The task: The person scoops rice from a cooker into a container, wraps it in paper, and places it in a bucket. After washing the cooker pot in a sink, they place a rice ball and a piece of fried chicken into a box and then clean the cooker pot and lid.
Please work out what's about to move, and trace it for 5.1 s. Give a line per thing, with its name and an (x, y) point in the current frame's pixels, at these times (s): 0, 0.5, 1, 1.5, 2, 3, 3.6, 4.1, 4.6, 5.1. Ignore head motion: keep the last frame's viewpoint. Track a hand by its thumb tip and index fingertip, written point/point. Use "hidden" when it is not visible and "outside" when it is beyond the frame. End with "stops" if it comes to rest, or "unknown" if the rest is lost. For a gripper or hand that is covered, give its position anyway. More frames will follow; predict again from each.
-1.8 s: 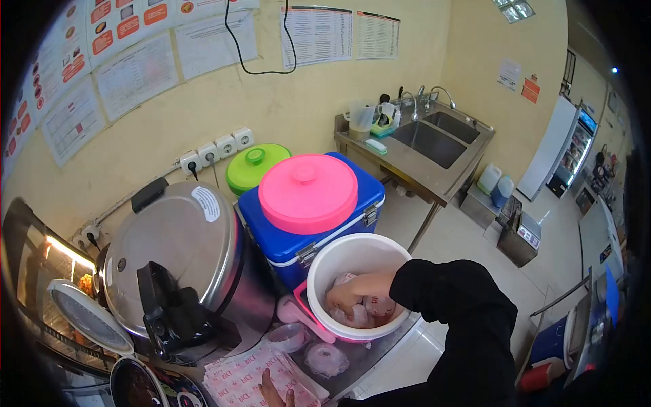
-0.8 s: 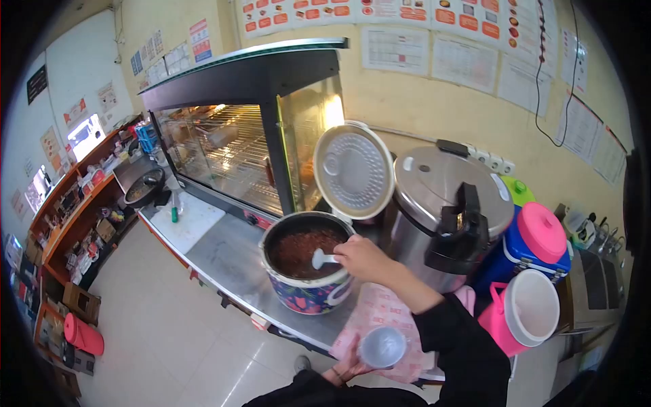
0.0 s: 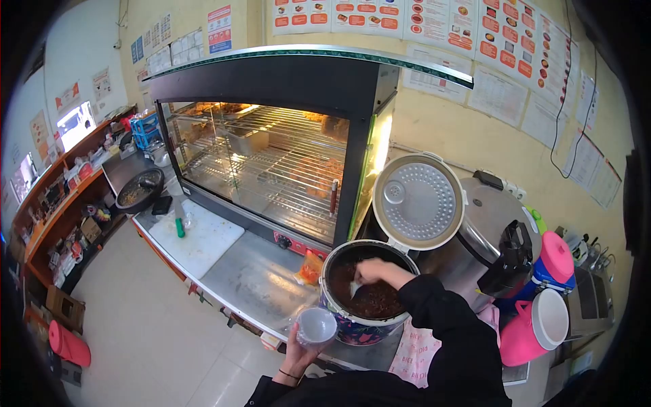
white rice paddle: (355, 286) (374, 288) (387, 251) (375, 265) (373, 260) (369, 257) (358, 279) (370, 276) (403, 244) (385, 254)
small plastic-lined bowl: (315, 327) (303, 301) (367, 265) (362, 264) (362, 261) (306, 268) (296, 303) (307, 283) (370, 261) (377, 267)
left hand: (293, 324)/(314, 317) (294, 301)/(292, 285) (354, 255)/(367, 247) (345, 252)/(367, 246) (342, 250)/(367, 242) (282, 261)/(304, 248) (274, 300)/(292, 290) (295, 282)/(304, 271) (358, 251)/(372, 244) (366, 258)/(381, 252)
right hand: (361, 282)/(357, 282) (381, 287)/(376, 288) (405, 265)/(402, 260) (400, 274)/(385, 265) (406, 266)/(385, 257) (389, 258)/(377, 255) (365, 279)/(358, 279) (382, 278)/(371, 277) (424, 260)/(419, 250) (405, 259)/(409, 271)

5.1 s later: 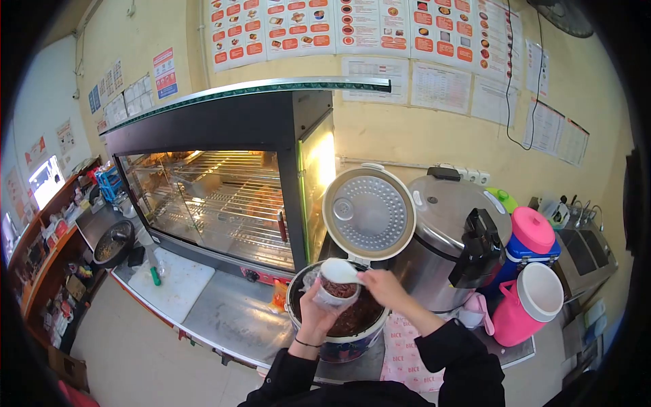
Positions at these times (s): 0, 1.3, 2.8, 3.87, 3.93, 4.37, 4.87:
white rice paddle: (342, 272) (350, 296) stops
small plastic-lined bowl: (336, 286) (359, 328) (473, 327) (476, 341) stops
pink printed rice wrapper: (409, 353) (409, 353) (409, 353) (420, 361) (419, 362) (424, 362) (423, 354)
left hand: (318, 280)/(334, 271) (335, 316)/(361, 310) (413, 386)/(407, 364) (426, 360)/(427, 346) (428, 365)/(430, 348) (426, 365)/(426, 352) (420, 350)/(418, 345)
right hand: (359, 274)/(368, 284) (394, 295)/(379, 297) (486, 331)/(484, 330) (444, 347)/(445, 337) (443, 346)/(443, 339) (451, 364)/(442, 363) (444, 362)/(437, 352)

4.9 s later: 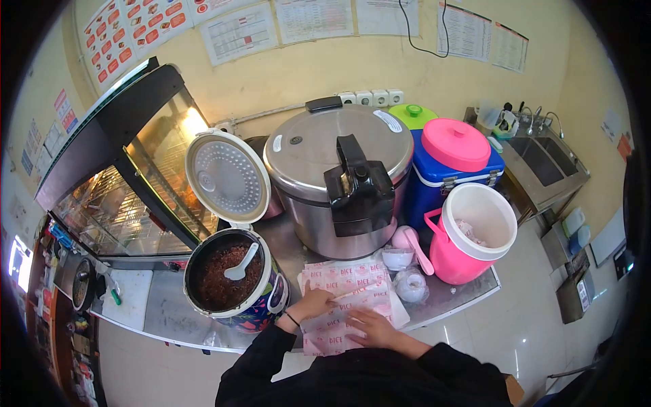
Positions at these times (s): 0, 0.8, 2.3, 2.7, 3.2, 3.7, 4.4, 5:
small plastic-lined bowl: (411, 286) (411, 286) (411, 286) (411, 286) (411, 286) (411, 286) (411, 290) (196, 340)
pink printed rice wrapper: (344, 310) (342, 308) (389, 285) (486, 202) (464, 227) (459, 229) hidden hidden
left hand: (335, 308)/(334, 301) (324, 320)/(320, 306) (393, 308)/(381, 270) unknown
right hand: (360, 322)/(348, 311) (364, 305)/(357, 301) (392, 271)/(377, 268) (481, 214)/(486, 195) (463, 225)/(465, 219) (461, 219)/(462, 214) (423, 287)/(415, 279) (242, 263)/(244, 261)

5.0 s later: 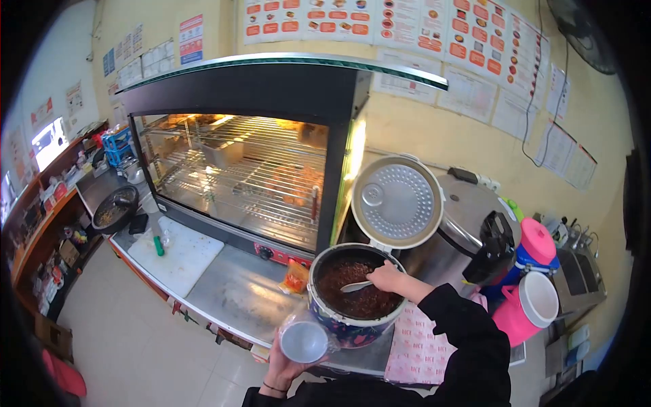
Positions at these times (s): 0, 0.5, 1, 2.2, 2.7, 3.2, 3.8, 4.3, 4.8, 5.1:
white rice paddle: (356, 286) (341, 272) (349, 289) (382, 242) (367, 247) (351, 272) (366, 270) (372, 258) (370, 257) (363, 261)
small plastic-lined bowl: (304, 342) (304, 327) (305, 324) (345, 264) (319, 262) (294, 282) (310, 277) (364, 267) (360, 263) (355, 263)
left hand: (276, 327)/(307, 322) (281, 320)/(303, 313) (283, 319)/(301, 312) (327, 255)/(345, 247) (301, 252)/(321, 246) (272, 275)/(293, 264) (294, 268)/(307, 259) (354, 254)/(365, 249) (347, 249)/(364, 245) (340, 252)/(357, 247)
right hand: (375, 280)/(376, 279) (356, 271)/(356, 270) (352, 292)/(343, 293) (401, 247)/(409, 253) (382, 248)/(386, 251) (362, 269)/(356, 269) (377, 270)/(371, 272) (400, 280)/(390, 262) (390, 258)/(399, 275) (380, 262)/(388, 276)

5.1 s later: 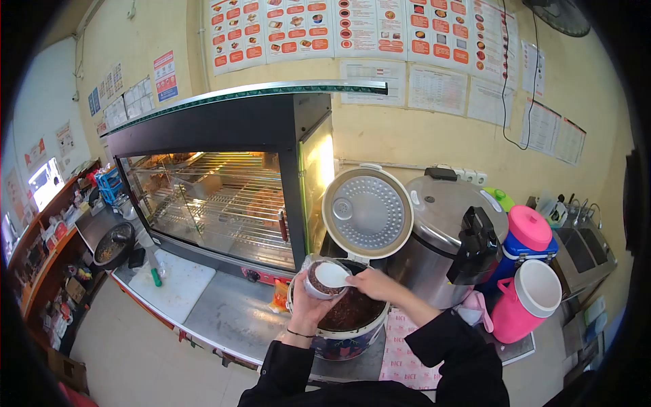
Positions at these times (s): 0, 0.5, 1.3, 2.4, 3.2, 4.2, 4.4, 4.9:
white rice paddle: (334, 276) (321, 272) (358, 306) stops
small plastic-lined bowl: (327, 279) (322, 273) (329, 293) (425, 342) (477, 341) stops
pink printed rice wrapper: (407, 353) (407, 353) (407, 353) (407, 353) (417, 351) (422, 362) (427, 358) (425, 342)
left hand: (305, 270)/(324, 264) (297, 264)/(320, 257) (311, 279)/(339, 275) (410, 367)/(404, 354) (425, 329)/(427, 319) (429, 365)/(431, 349) (436, 360)/(435, 350) (431, 341)/(434, 330)
right hand: (348, 276)/(361, 288) (340, 274)/(350, 282) (368, 273)/(367, 271) (447, 338)/(444, 334) (448, 331)/(447, 320) (452, 371)/(447, 371) (458, 350)/(451, 351) (443, 354)/(435, 344)

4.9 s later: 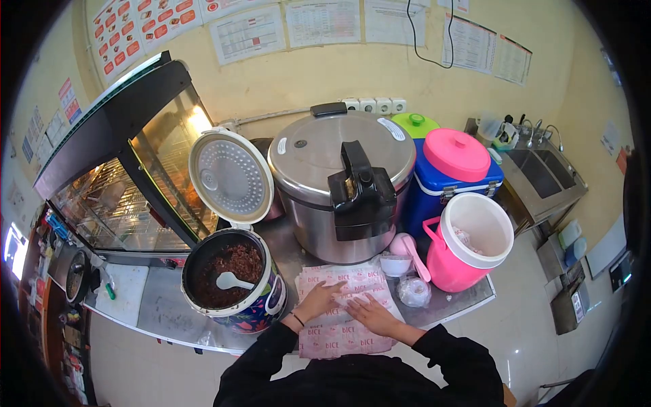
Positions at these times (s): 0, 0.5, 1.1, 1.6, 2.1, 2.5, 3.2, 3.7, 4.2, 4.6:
white rice paddle: (232, 281) (232, 281) (232, 281) (232, 281) (232, 281) (232, 281) (232, 281) (232, 281) (239, 278) (228, 244)
small plastic-lined bowl: (413, 292) (413, 292) (413, 292) (413, 292) (413, 292) (413, 292) (416, 293) (402, 295) (218, 358) (207, 334)
pink printed rice wrapper: (344, 303) (342, 310) (343, 312) (348, 301) (416, 279) (477, 220) (476, 237) hidden hidden hidden
left hand: (341, 305)/(345, 291) (327, 324)/(325, 314) (330, 326)/(328, 313) (329, 308)/(332, 295) (418, 290)/(416, 262) (446, 264)/(437, 230) (429, 307)/(433, 280) (399, 305)/(396, 283) (178, 363)/(202, 344) (171, 336)/(188, 325)
right hand: (360, 318)/(348, 307) (367, 314)/(360, 305) (360, 321)/(359, 302) (358, 281)/(345, 291) (427, 262)/(411, 262) (475, 222)/(478, 208) (479, 232)/(478, 225) (360, 267)/(347, 255) (247, 287)/(252, 277) (230, 248)/(236, 248)

